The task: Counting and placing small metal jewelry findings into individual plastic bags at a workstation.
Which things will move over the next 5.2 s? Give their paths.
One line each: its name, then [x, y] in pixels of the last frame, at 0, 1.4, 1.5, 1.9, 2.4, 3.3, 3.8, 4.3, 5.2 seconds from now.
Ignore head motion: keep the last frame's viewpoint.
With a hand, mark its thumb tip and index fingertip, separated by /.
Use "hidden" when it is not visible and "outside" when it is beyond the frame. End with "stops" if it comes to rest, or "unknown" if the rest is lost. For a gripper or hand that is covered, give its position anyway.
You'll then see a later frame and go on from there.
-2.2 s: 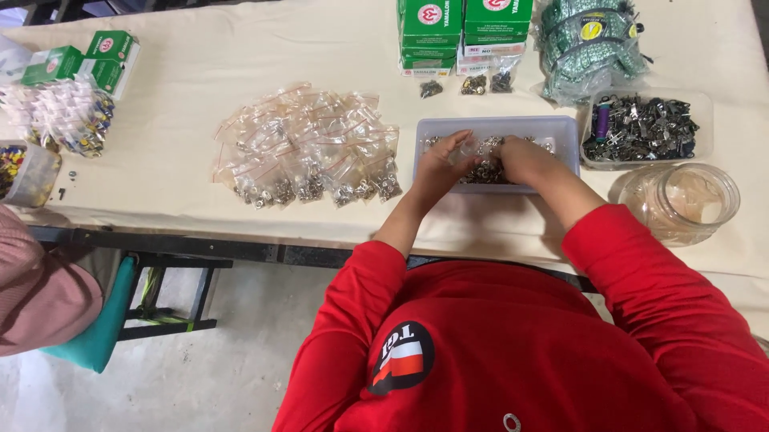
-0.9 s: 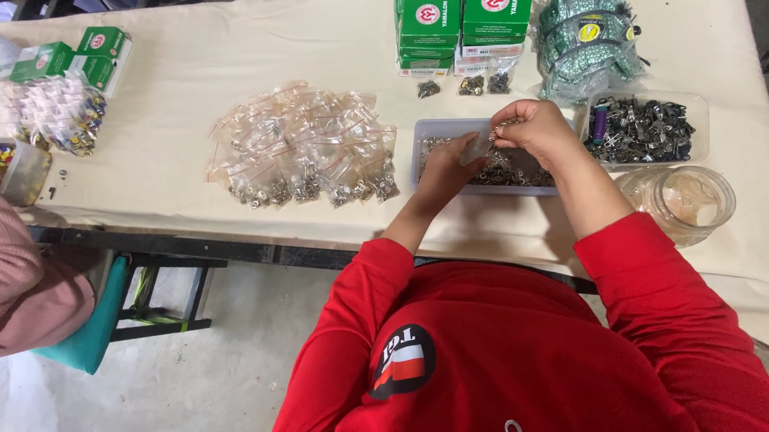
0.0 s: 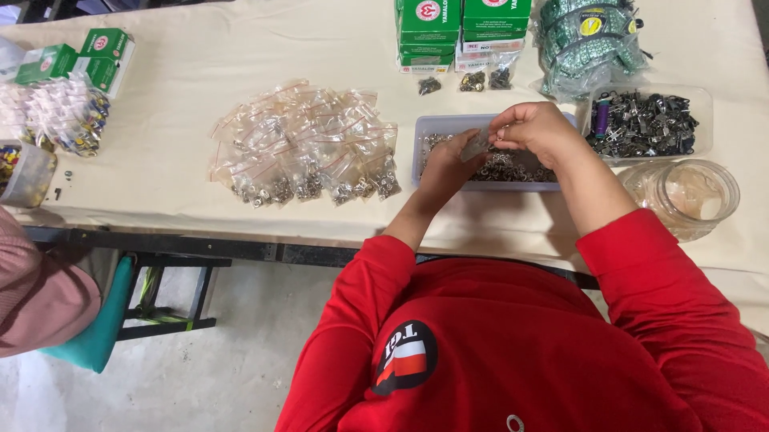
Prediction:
right hand: [499, 135]/[492, 124] [502, 130]/[490, 118] [508, 124]/[498, 110] [502, 123]/[483, 109] [506, 173]/[497, 156] [489, 137]/[492, 129] [491, 142]/[489, 136] [495, 142]/[489, 135] [502, 136]/[491, 128]

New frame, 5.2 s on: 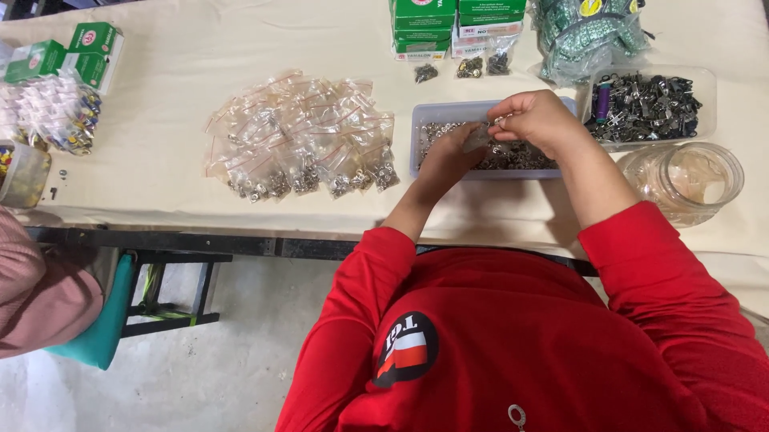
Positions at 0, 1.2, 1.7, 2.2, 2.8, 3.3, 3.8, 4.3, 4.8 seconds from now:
pinch of silver jewelry findings: hidden hidden hidden hidden hidden hidden hidden [515, 130] [493, 129]
right hand: [501, 124]/[489, 116] [502, 127]/[485, 121] [499, 124]/[480, 120] [493, 122]/[479, 119] [525, 108]/[506, 106] [529, 135]/[521, 137] [505, 163]/[499, 159] [517, 129]/[515, 120] [491, 130]/[486, 120]

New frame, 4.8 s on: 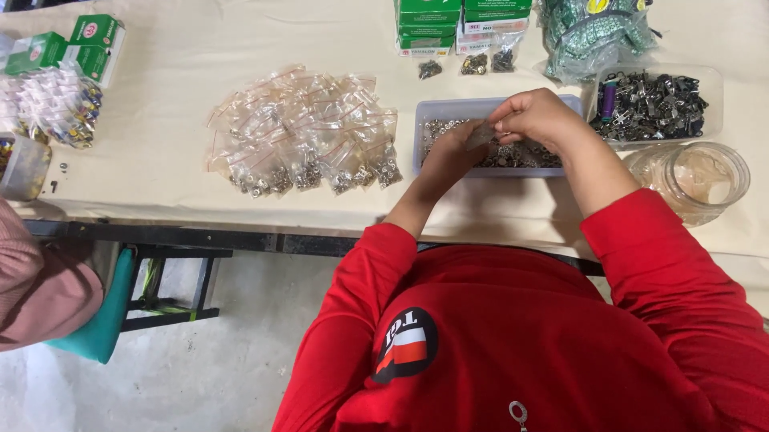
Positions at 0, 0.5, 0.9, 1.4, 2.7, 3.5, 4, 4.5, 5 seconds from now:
pinch of silver jewelry findings: [497, 127] [497, 122] [515, 116] hidden hidden hidden hidden hidden hidden
right hand: [496, 128]/[491, 118] [495, 126]/[486, 118] [513, 113]/[509, 101] [494, 130]/[487, 116] [499, 120]/[482, 114] [512, 125]/[495, 98] [517, 107]/[506, 104] [509, 161]/[506, 154] [524, 122]/[526, 115]

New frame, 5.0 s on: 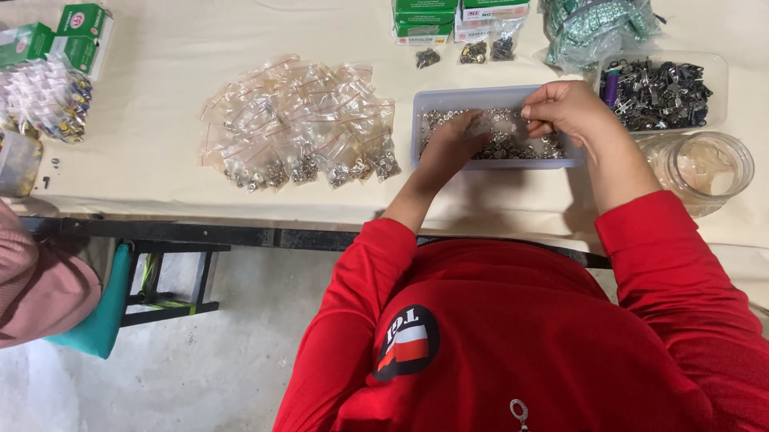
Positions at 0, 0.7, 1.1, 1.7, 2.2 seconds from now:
pinch of silver jewelry findings: [526, 116] [504, 104] [491, 114] [496, 113] hidden
right hand: [523, 114]/[525, 106] [506, 105]/[505, 95] [488, 115]/[490, 109] [501, 110]/[492, 105] [498, 114]/[491, 108]

